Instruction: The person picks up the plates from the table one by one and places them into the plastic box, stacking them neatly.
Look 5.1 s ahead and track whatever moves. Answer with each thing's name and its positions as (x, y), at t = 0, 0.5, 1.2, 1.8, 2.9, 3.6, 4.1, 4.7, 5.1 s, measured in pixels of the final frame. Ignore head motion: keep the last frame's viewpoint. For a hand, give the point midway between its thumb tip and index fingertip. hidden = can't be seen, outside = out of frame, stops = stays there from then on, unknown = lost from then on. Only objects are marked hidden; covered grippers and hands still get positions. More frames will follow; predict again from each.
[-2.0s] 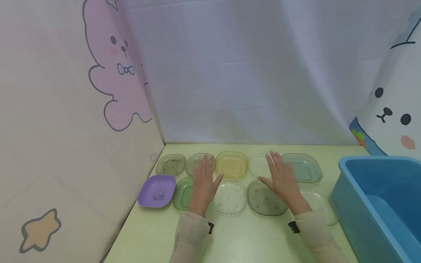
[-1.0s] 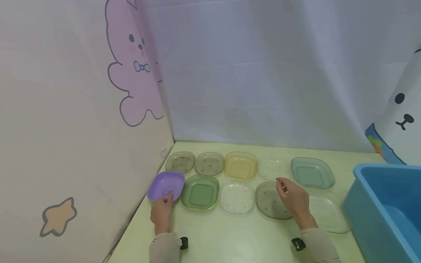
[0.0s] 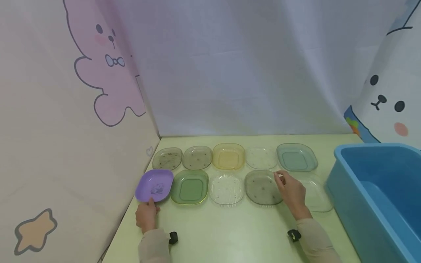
purple plastic plate: (155, 186) (155, 185) (151, 182) (171, 175) (237, 184) (252, 186) (254, 187) (255, 184) (254, 178)
left hand: (153, 204) (150, 204) (144, 202) (156, 191) (214, 190) (228, 191) (231, 192) (233, 189) (227, 189)
right hand: (276, 174) (276, 177) (275, 179) (275, 178) (273, 179) (274, 187) (274, 189) (276, 187) (277, 180)

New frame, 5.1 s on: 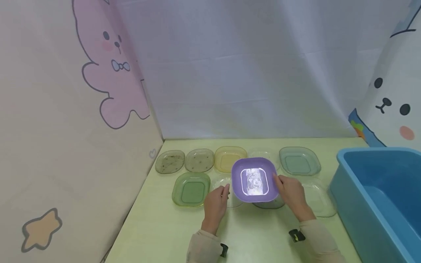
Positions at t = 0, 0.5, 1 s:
purple plastic plate: (255, 180) (255, 157) (260, 122)
right hand: (277, 182) (279, 160) (282, 127)

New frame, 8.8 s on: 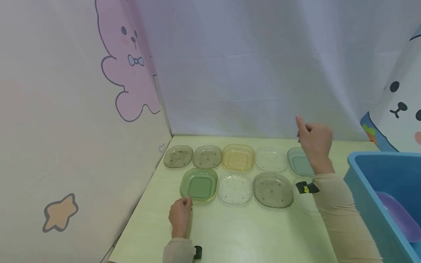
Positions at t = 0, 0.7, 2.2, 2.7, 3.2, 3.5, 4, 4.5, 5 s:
green gold-rimmed plate: (199, 185) (199, 185) (199, 185) (199, 184) (198, 184) (197, 184) (202, 179) (215, 180) (240, 187)
left hand: (190, 202) (193, 202) (193, 201) (192, 200) (190, 201) (189, 201) (191, 197) (199, 194) (219, 195)
right hand: (297, 129) (295, 175) (302, 186) (303, 188) (304, 189) (304, 190) (303, 191) (301, 191) (290, 192)

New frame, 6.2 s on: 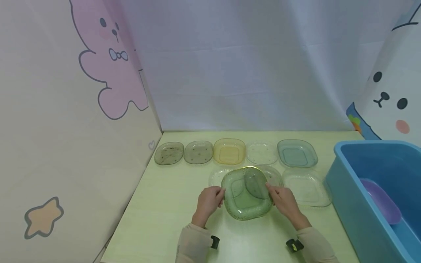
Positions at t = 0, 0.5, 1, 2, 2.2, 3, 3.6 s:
green gold-rimmed plate: (247, 193) (243, 195) (241, 195) (245, 185) (246, 181) (251, 145) (255, 119)
left hand: (223, 195) (219, 194) (218, 193) (210, 193) stops
right hand: (270, 193) (266, 197) (265, 198) (269, 190) (271, 186) (278, 154) (281, 125)

